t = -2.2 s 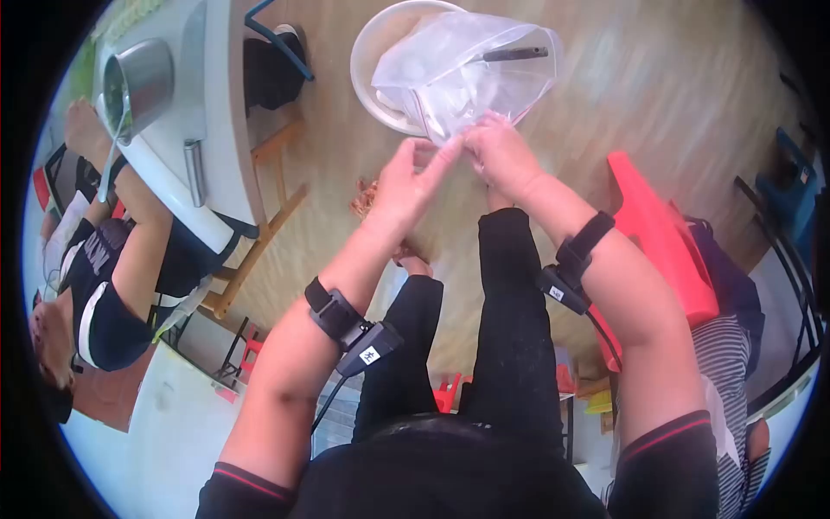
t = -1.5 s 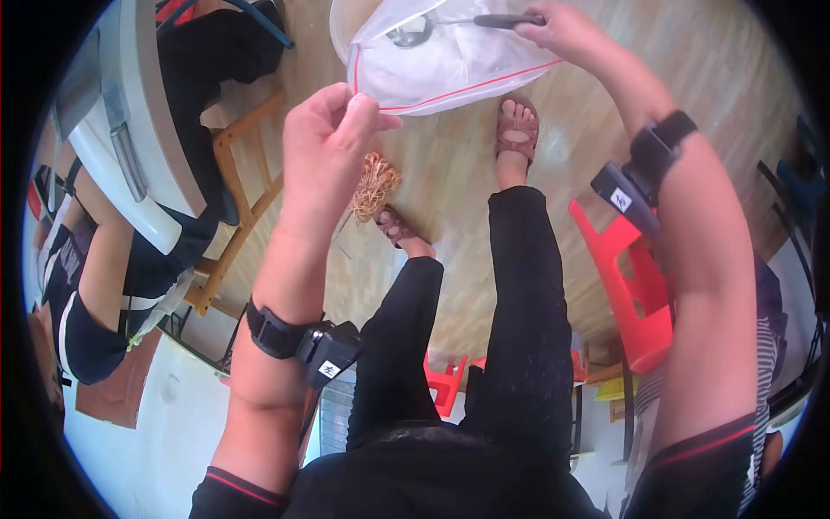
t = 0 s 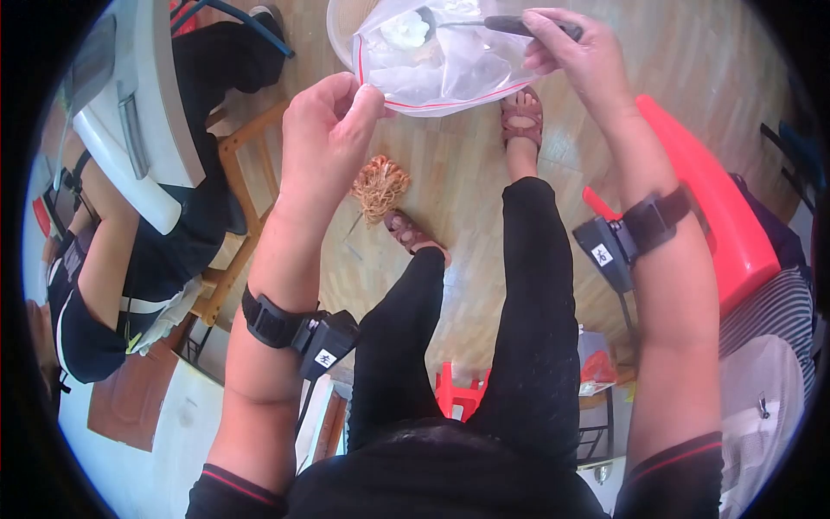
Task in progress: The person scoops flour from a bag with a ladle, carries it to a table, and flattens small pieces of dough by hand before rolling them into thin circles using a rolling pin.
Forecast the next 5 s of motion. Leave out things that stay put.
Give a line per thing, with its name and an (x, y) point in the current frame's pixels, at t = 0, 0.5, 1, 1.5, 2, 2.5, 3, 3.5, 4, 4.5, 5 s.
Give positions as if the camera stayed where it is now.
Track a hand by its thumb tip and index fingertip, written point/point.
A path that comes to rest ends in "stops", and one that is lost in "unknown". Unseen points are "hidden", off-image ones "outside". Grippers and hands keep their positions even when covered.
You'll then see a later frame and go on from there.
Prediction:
metal ladle with dark handle: (467, 25) (489, 47) (634, 405) outside (252, 455) (223, 418) (198, 399) (181, 392) (170, 380) stops
translucent plastic flour bag: (444, 54) (475, 1) (475, 1) (475, 1) (475, 1) hidden hidden hidden hidden hidden hidden
left hand: (371, 92)/(377, 107) (355, 223)/(358, 203) (283, 410)/(278, 398) (342, 430)/(341, 422) (363, 417)/(367, 410) (317, 414)/(320, 410) (330, 393)/(334, 390) (264, 383)/(265, 381) (230, 375)/(231, 373) (208, 369)/(208, 366) (217, 382)/(220, 379)
right hand: (523, 25)/(516, 22) (559, 65)/(553, 56) (738, 381)/(731, 327) outside (245, 464)/(249, 453) (199, 416)/(203, 411) (181, 389)/(184, 385) (169, 385)/(171, 381) (160, 372)/(163, 369) stops

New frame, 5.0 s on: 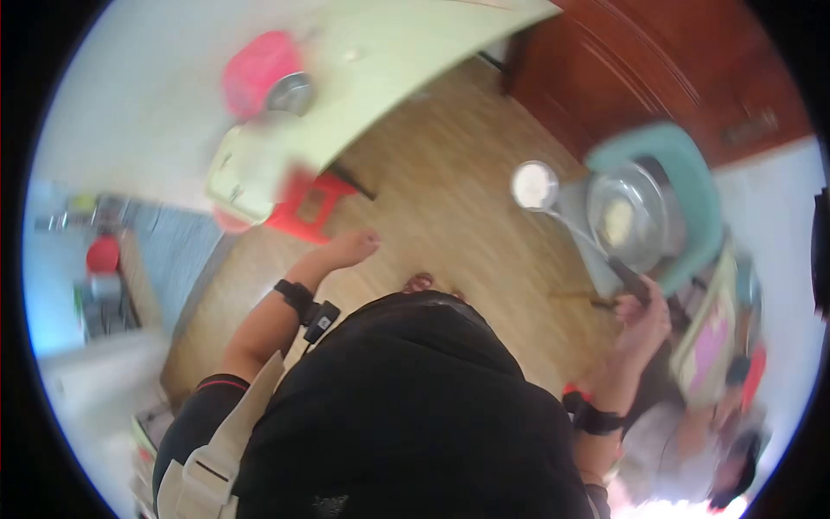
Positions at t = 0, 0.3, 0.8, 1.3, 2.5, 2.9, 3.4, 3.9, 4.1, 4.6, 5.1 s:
metal ladle with dark handle: (584, 236) (472, 94) (386, 29) (365, 8) outside (387, 6) (382, 10) (455, 73) (501, 115) (514, 399) (343, 494)
left hand: (378, 247)/(377, 244) (330, 280)/(331, 278) (297, 286)/(299, 287) (309, 297)/(310, 300) (305, 286)/(308, 289) (300, 290)/(301, 292) (289, 291)/(292, 293) (293, 263)/(294, 264) (296, 251)/(297, 252) (364, 215)/(361, 216) (436, 349)/(438, 345)
right hand: (657, 285)/(644, 275) (566, 95)/(555, 99) (428, 14)/(430, 19) (391, 21)/(389, 14) outside/(416, 0) (417, 9)/(423, 12) (410, 13)/(418, 15) (524, 74)/(520, 86) (579, 156)/(568, 160) (498, 458)/(495, 447) (307, 500)/(310, 493)

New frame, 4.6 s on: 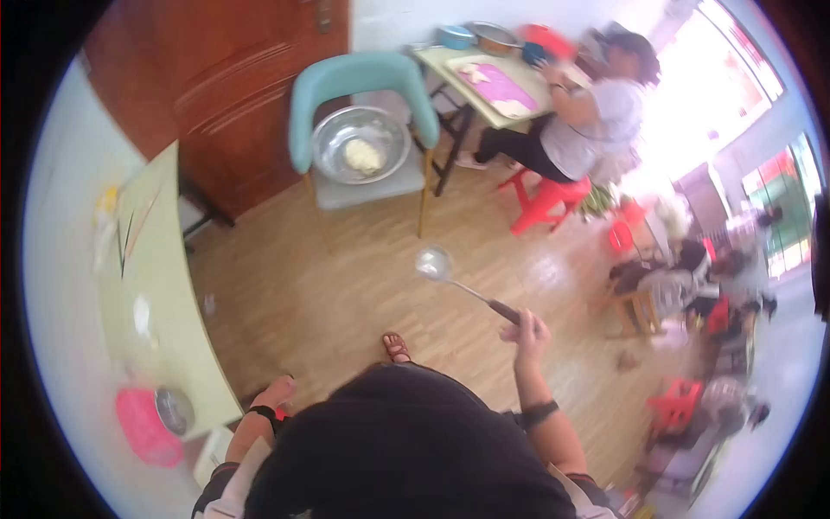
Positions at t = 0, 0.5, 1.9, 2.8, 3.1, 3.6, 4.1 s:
metal ladle with dark handle: (469, 291) (573, 455) (669, 450) (708, 354) (698, 340) (675, 334) (673, 338)
left hand: (292, 387)/(294, 391) (425, 354)/(423, 351) (650, 386)/(645, 383) (667, 382)/(662, 383) (686, 393)/(681, 397) (691, 390)/(687, 394) (687, 396)/(683, 400)
right hand: (526, 311)/(517, 312) (578, 488)/(571, 485) (670, 469)/(665, 468) (711, 362)/(708, 363) (703, 345)/(699, 346) (678, 336)/(675, 337) (677, 356)/(673, 358)

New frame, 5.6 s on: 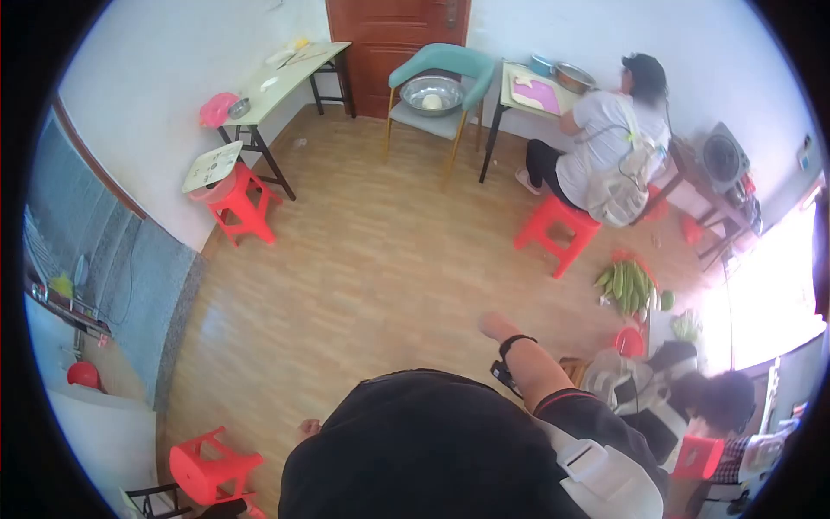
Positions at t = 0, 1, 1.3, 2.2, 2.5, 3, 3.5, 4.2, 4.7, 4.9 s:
left hand: (320, 423)/(320, 423) (283, 192)/(285, 197) (272, 147)/(273, 152) (265, 90)/(258, 90) (264, 93)/(258, 97) (262, 84)/(262, 92) stops
right hand: (482, 324)/(484, 326) (437, 220)/(443, 224) (389, 130)/(394, 133) (291, 77)/(290, 81) (282, 78)/(281, 83) (266, 77)/(259, 82) (264, 86)/(262, 89) stops

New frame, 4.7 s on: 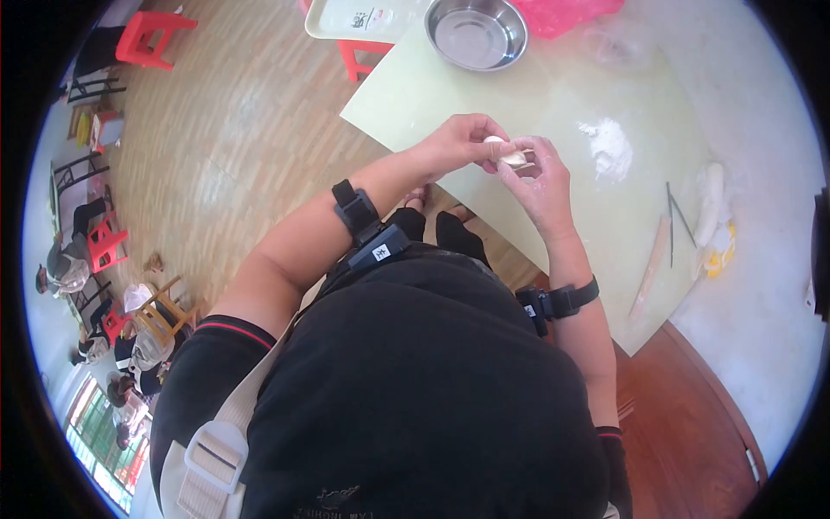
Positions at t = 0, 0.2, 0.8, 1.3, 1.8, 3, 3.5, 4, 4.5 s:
wooden rolling pin: (650, 267) (650, 267) (650, 267) (650, 267) (650, 267) (650, 267) (650, 267) (653, 255) (629, 229)
small dough piece: (512, 157) (510, 157) (506, 156) (516, 166) (582, 199) (579, 229) (609, 237) hidden hidden
small dough piece: hidden hidden hidden hidden (468, 132) hidden (498, 102) stops
left hand: (511, 146)/(506, 146) (509, 147)/(504, 145) (499, 146)/(501, 149) (497, 153)/(496, 150) (488, 132)/(493, 138) (521, 123)/(546, 112) (607, 229)/(601, 218) (569, 201)/(586, 193) (570, 193)/(578, 188)
right hand: (501, 165)/(510, 147) (497, 162)/(508, 144) (502, 161)/(504, 145) (506, 167)/(510, 161) (584, 199)/(584, 188) (588, 225)/(580, 207) (599, 243)/(618, 225) (643, 268)/(655, 262) (629, 247)/(641, 232)

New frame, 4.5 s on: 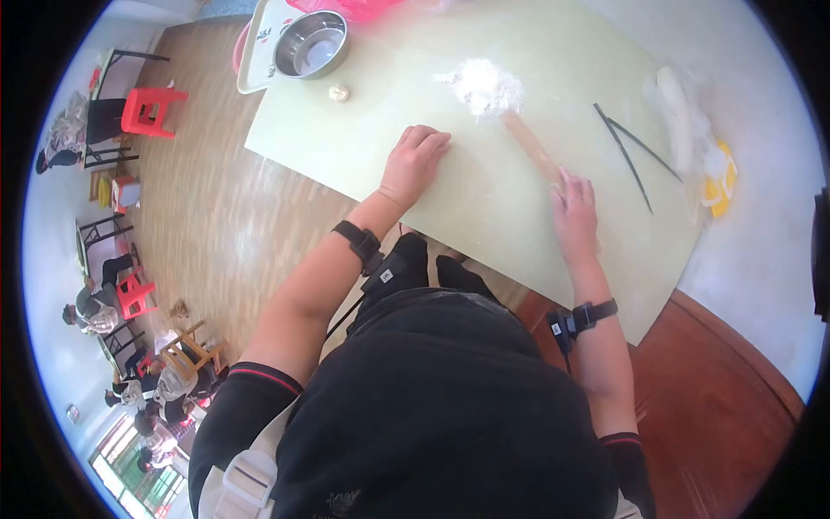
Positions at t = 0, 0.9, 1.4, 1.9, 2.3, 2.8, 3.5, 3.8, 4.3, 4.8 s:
wooden rolling pin: (547, 169) (499, 159) (469, 173) (477, 182) (505, 154) (500, 170) (482, 187) (500, 159) (490, 156) (455, 168)
small dough piece: hidden (370, 136) (371, 138) (374, 145) (379, 146) (387, 148) (387, 133) (405, 145) (427, 148) (428, 149)
left hand: (443, 148)/(447, 138) (368, 137)/(366, 127) (371, 141)/(367, 132) (374, 145)/(371, 137) (378, 147)/(374, 138) (387, 150)/(382, 140) (386, 134)/(380, 127) (408, 144)/(402, 137) (419, 164)/(410, 144) (423, 124)/(428, 96)
right hand: (559, 193)/(565, 168) (504, 179)/(504, 152) (481, 186)/(478, 159) (494, 197)/(486, 171) (512, 173)/(509, 147) (506, 193)/(502, 167) (490, 202)/(479, 181) (509, 179)/(509, 151) (502, 177)/(502, 151) (457, 179)/(450, 155)

